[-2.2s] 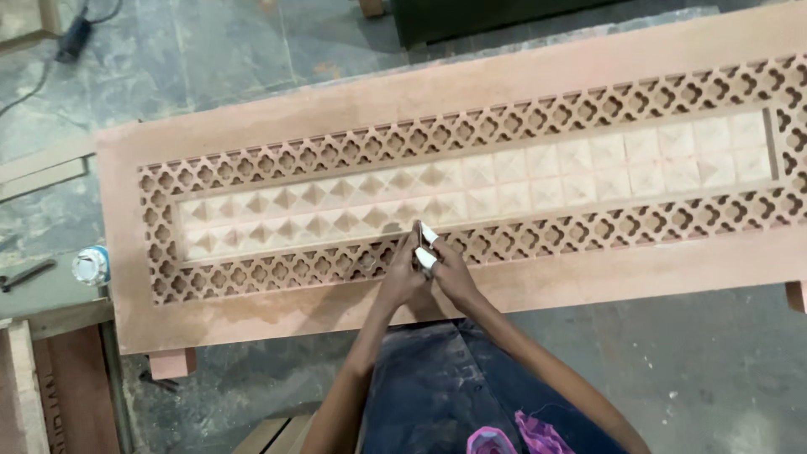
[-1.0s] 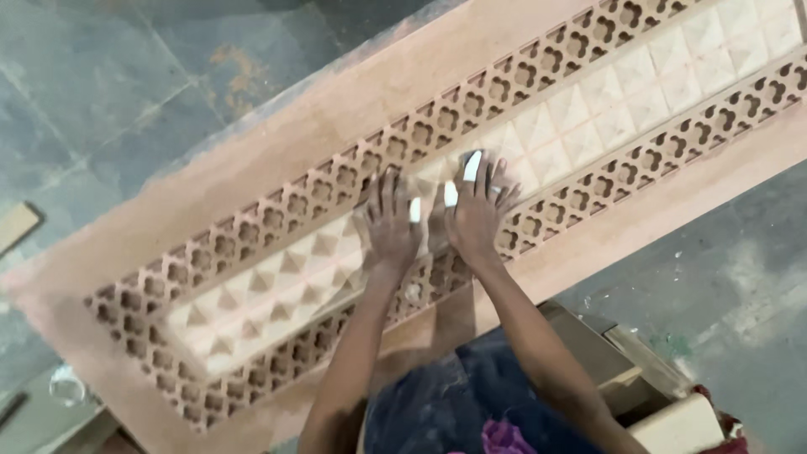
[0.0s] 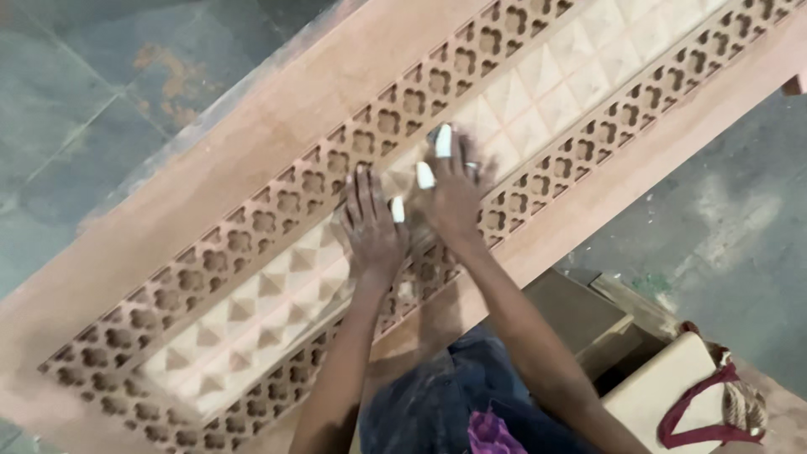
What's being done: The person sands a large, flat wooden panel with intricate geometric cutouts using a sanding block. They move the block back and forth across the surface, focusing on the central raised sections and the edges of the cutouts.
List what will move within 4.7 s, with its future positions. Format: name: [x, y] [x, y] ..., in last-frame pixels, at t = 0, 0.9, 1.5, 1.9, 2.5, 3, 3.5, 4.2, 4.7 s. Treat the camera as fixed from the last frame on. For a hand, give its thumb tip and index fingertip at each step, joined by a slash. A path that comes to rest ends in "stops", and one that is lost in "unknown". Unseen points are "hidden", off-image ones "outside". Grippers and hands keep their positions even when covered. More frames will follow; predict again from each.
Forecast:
small dark gray sanding pad: [443, 140] [452, 203] [459, 210] [448, 176] [468, 199] [435, 208] [421, 201] [442, 205] [424, 209]
left hand: [399, 208]/[372, 178] [401, 205]/[378, 174] [400, 208]/[380, 174] [417, 204]/[384, 177] [403, 217]/[385, 196] [428, 220]/[409, 197] [419, 216]/[406, 196] [433, 209]/[421, 193] [408, 203]/[418, 188]
right hand: [420, 190]/[448, 151] [452, 223]/[450, 188] [438, 220]/[449, 185] [433, 222]/[441, 195] [481, 218]/[480, 208] [451, 211]/[436, 201] [449, 199]/[453, 194] [445, 194]/[433, 188] [438, 223]/[422, 195]

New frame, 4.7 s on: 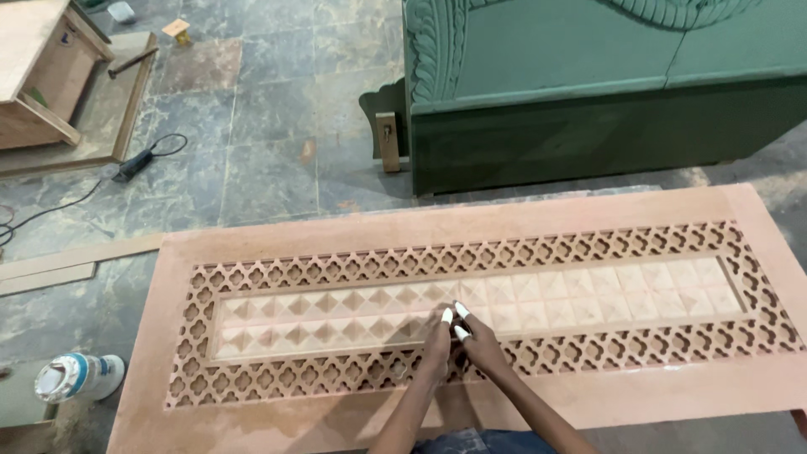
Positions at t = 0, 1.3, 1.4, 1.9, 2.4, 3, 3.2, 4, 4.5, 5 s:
small dark gray sanding pad: [454, 322] [463, 305] [462, 298] [466, 306] [468, 306] [467, 307] [468, 285] [475, 294] [475, 284] [476, 285]
left hand: [446, 315]/[456, 314] [447, 315]/[436, 294] [445, 314]/[438, 293] [443, 316]/[438, 291] [449, 312]/[437, 288] [448, 306]/[439, 287] [447, 312]/[439, 288] [445, 306]/[436, 288] [444, 308]/[435, 287] [444, 306]/[432, 281]
right hand: [459, 327]/[457, 307] [467, 333]/[463, 300] [466, 332]/[464, 298] [459, 319]/[465, 292] [456, 320]/[466, 298] [456, 317]/[467, 301] [457, 309]/[469, 291] [477, 303]/[481, 298] [476, 295]/[477, 291] [480, 294]/[482, 299]

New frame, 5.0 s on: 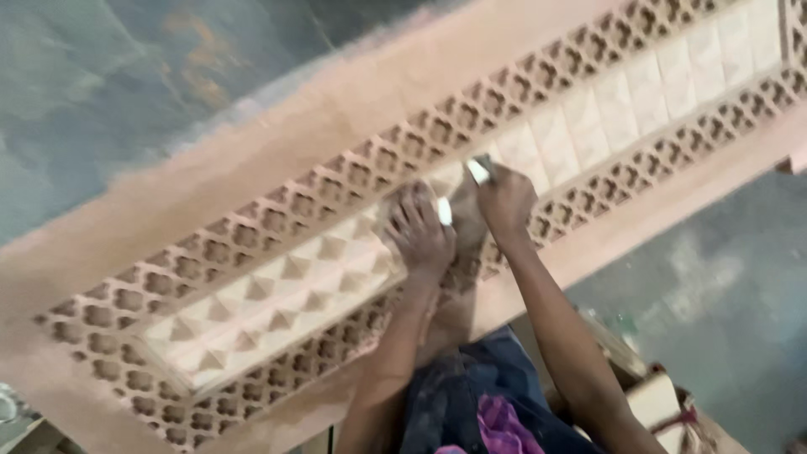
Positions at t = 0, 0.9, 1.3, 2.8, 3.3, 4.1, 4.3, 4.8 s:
small dark gray sanding pad: [480, 165] [486, 145] [499, 180] [510, 191] [511, 204] [486, 209] [477, 199] [487, 212]
left hand: [445, 213]/[419, 182] [450, 211]/[423, 182] [452, 212]/[426, 178] [450, 217]/[431, 193] [445, 215]/[428, 191] [434, 216]/[418, 196] [436, 227]/[416, 208] [439, 230]/[417, 211]
right hand: [490, 181]/[492, 184] [493, 163]/[500, 170] [496, 175]/[502, 186] [486, 223]/[486, 190] [487, 242]/[481, 208] [499, 223]/[483, 188] [502, 223]/[484, 206] [485, 245]/[487, 215]

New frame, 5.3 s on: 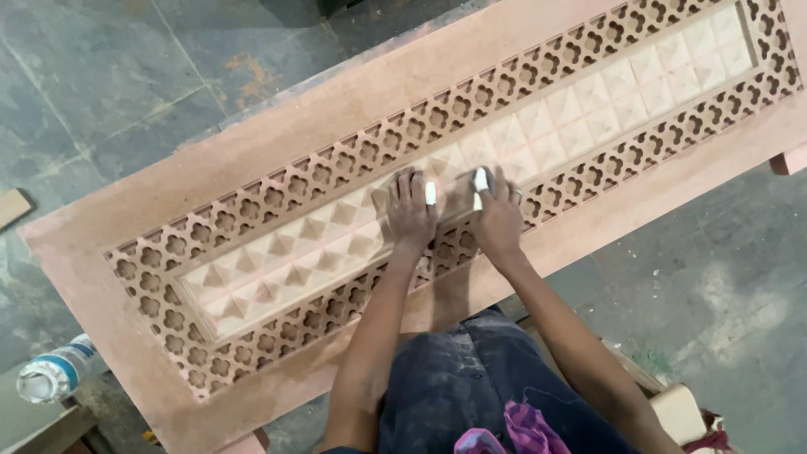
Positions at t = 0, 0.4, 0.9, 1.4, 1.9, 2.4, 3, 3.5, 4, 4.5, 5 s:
small dark gray sanding pad: [482, 180] [456, 164] [454, 185] [466, 186] [478, 182] [481, 183] [484, 178] [440, 190] [442, 165] [434, 139] [421, 132]
left hand: [427, 191]/[417, 171] [425, 199]/[412, 170] [419, 190]/[406, 171] [454, 194]/[460, 194] [448, 194]/[459, 189] [465, 211]/[475, 193] [467, 210]/[479, 191] [434, 199]/[445, 181] [426, 188]/[449, 172] [422, 178]/[444, 161] [421, 196]/[443, 183]
right hand: [483, 206]/[479, 176] [445, 184]/[447, 150] [463, 207]/[456, 186] [479, 188]/[474, 160] [497, 184]/[489, 151] [512, 184]/[488, 151] [517, 191]/[493, 155] [445, 215]/[437, 208] [479, 200]/[502, 186] stops

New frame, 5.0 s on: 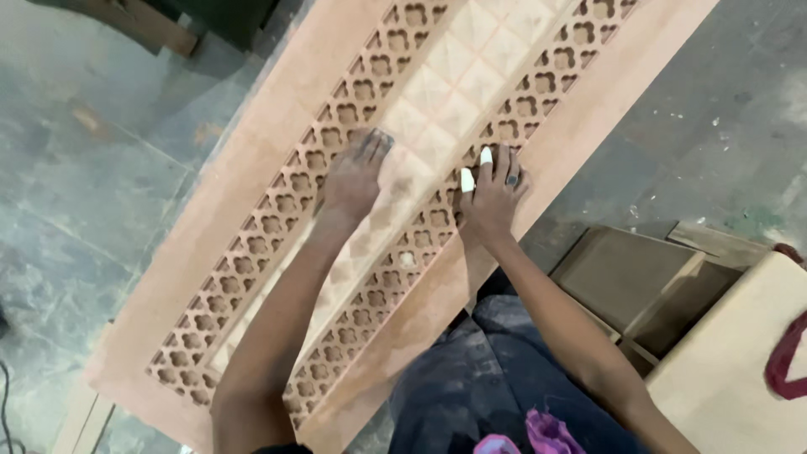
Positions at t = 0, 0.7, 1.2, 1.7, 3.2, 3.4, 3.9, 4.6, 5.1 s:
small dark gray sanding pad: [378, 141] [392, 193] [381, 194] [391, 199] [406, 207] [404, 196] [373, 170] [363, 179] [365, 178]
left hand: [412, 201]/[428, 175] [362, 217]/[389, 183] [385, 221]/[400, 187] [394, 222]/[408, 191] [406, 213]/[394, 202] [405, 204]/[390, 200] [384, 179]/[373, 180] [379, 193]/[369, 196] [372, 181]/[366, 192]
right hand: [469, 177]/[490, 154] [470, 180]/[489, 154] [472, 179]/[493, 157] [472, 181]/[492, 158] [480, 176]/[501, 153] [481, 178]/[500, 154] [487, 145]/[498, 111] [469, 102]/[473, 61] [475, 105]/[479, 64]

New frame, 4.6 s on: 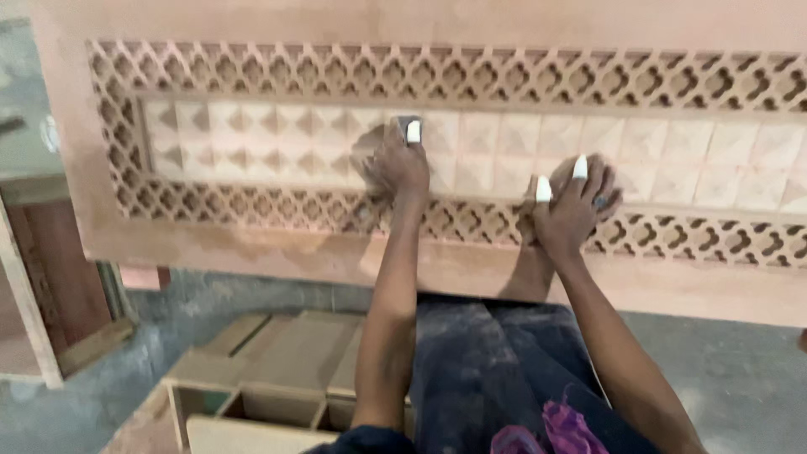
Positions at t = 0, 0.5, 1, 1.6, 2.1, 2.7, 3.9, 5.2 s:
small dark gray sanding pad: [409, 127] [409, 127] [408, 139] [414, 148] [421, 133] [422, 146] [426, 173] [440, 169]
left hand: [406, 153]/[396, 144] [411, 136]/[396, 136] [411, 150]/[400, 136] [414, 149]/[403, 134] [423, 149]/[394, 136] [421, 151]/[411, 140] [424, 166]/[416, 153] [412, 205]/[414, 175]
right hand: [538, 191]/[578, 171] [538, 196]/[577, 176] [540, 193]/[580, 171] [546, 195]/[586, 169] [461, 174]/[467, 141] [468, 157]/[469, 115] [460, 150]/[474, 115] [463, 200]/[448, 177]

